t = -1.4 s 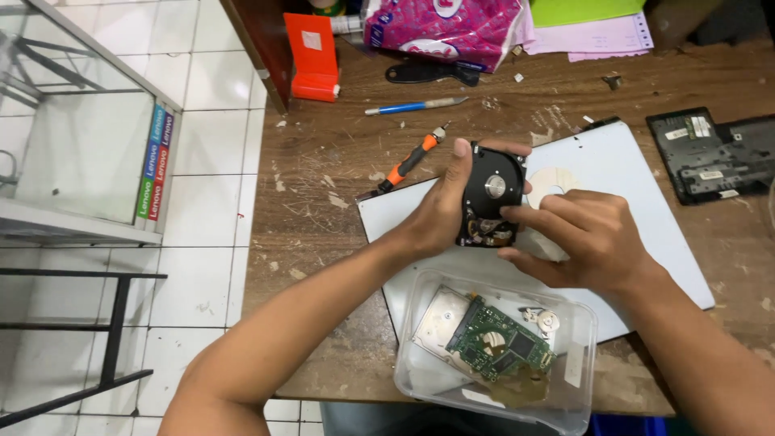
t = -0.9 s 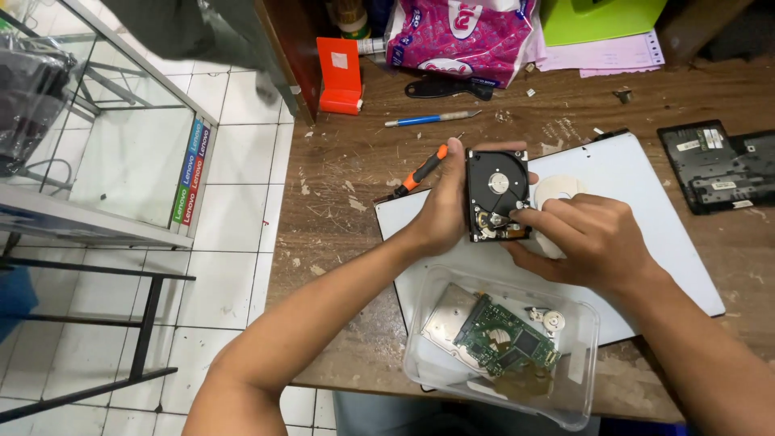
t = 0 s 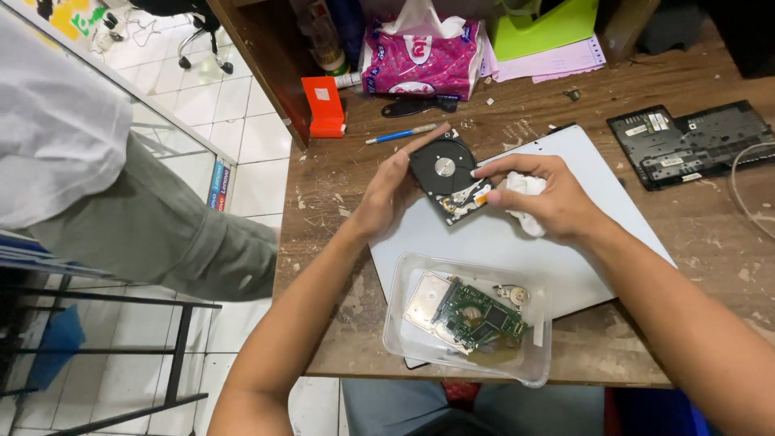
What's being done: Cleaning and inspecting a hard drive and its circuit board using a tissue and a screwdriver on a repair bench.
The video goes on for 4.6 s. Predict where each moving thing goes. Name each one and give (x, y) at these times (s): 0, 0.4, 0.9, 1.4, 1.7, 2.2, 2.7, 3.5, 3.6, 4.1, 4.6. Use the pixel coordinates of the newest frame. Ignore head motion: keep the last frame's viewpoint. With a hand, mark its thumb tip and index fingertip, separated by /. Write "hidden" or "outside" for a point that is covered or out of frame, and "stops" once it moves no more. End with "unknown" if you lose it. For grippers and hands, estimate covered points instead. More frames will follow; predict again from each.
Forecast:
black opened hard drive: (451, 177) (475, 169) (479, 170) (481, 167) (483, 167) (489, 160) (489, 158) (468, 175) (472, 173) (443, 187) (426, 190)
crumpled white tissue: (526, 200) (541, 189) (545, 186) (546, 183) (547, 184) (551, 179) (552, 179) (539, 190) (538, 203) (491, 239) (500, 206)
left hand: (405, 154)/(445, 128) (412, 243)/(426, 209) (409, 263)/(434, 214) (416, 214)/(413, 201) (412, 201)/(410, 186) (451, 268)/(444, 246) (445, 230)/(442, 222) (398, 162)/(448, 166) (403, 166)/(448, 163) (428, 175)/(438, 143) (390, 156)/(454, 165)
right hand: (489, 203)/(482, 179) (519, 164)/(504, 147) (525, 158)/(517, 145) (527, 156)/(520, 142) (528, 155)/(522, 142) (532, 152)/(531, 137) (533, 149)/(537, 135) (503, 171)/(521, 174) (504, 178)/(522, 189) (466, 223)/(467, 224) (506, 218)/(501, 183)

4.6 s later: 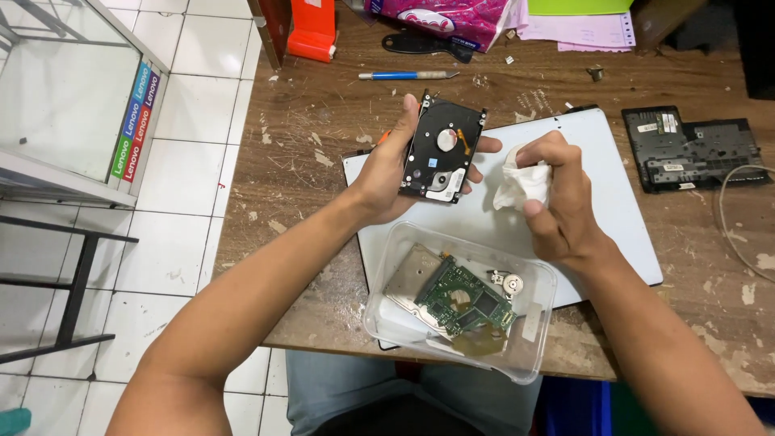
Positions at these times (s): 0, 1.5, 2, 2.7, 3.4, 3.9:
black opened hard drive: (442, 149) (459, 174) (460, 175) (459, 178) (456, 172) (446, 160)
crumpled white tissue: (522, 184) (492, 190) (504, 185) (505, 186) (505, 200) (614, 118)
left hand: (408, 95)/(481, 124) (461, 118)/(496, 162) (443, 121)/(470, 152) (461, 120)/(494, 151) (452, 109)/(488, 135) (410, 102)/(481, 121)
right hand: (530, 199)/(527, 156) (478, 191)/(455, 192) (484, 181)/(486, 171) (490, 169)/(490, 171) (491, 186)/(486, 184) (591, 111)/(576, 107)

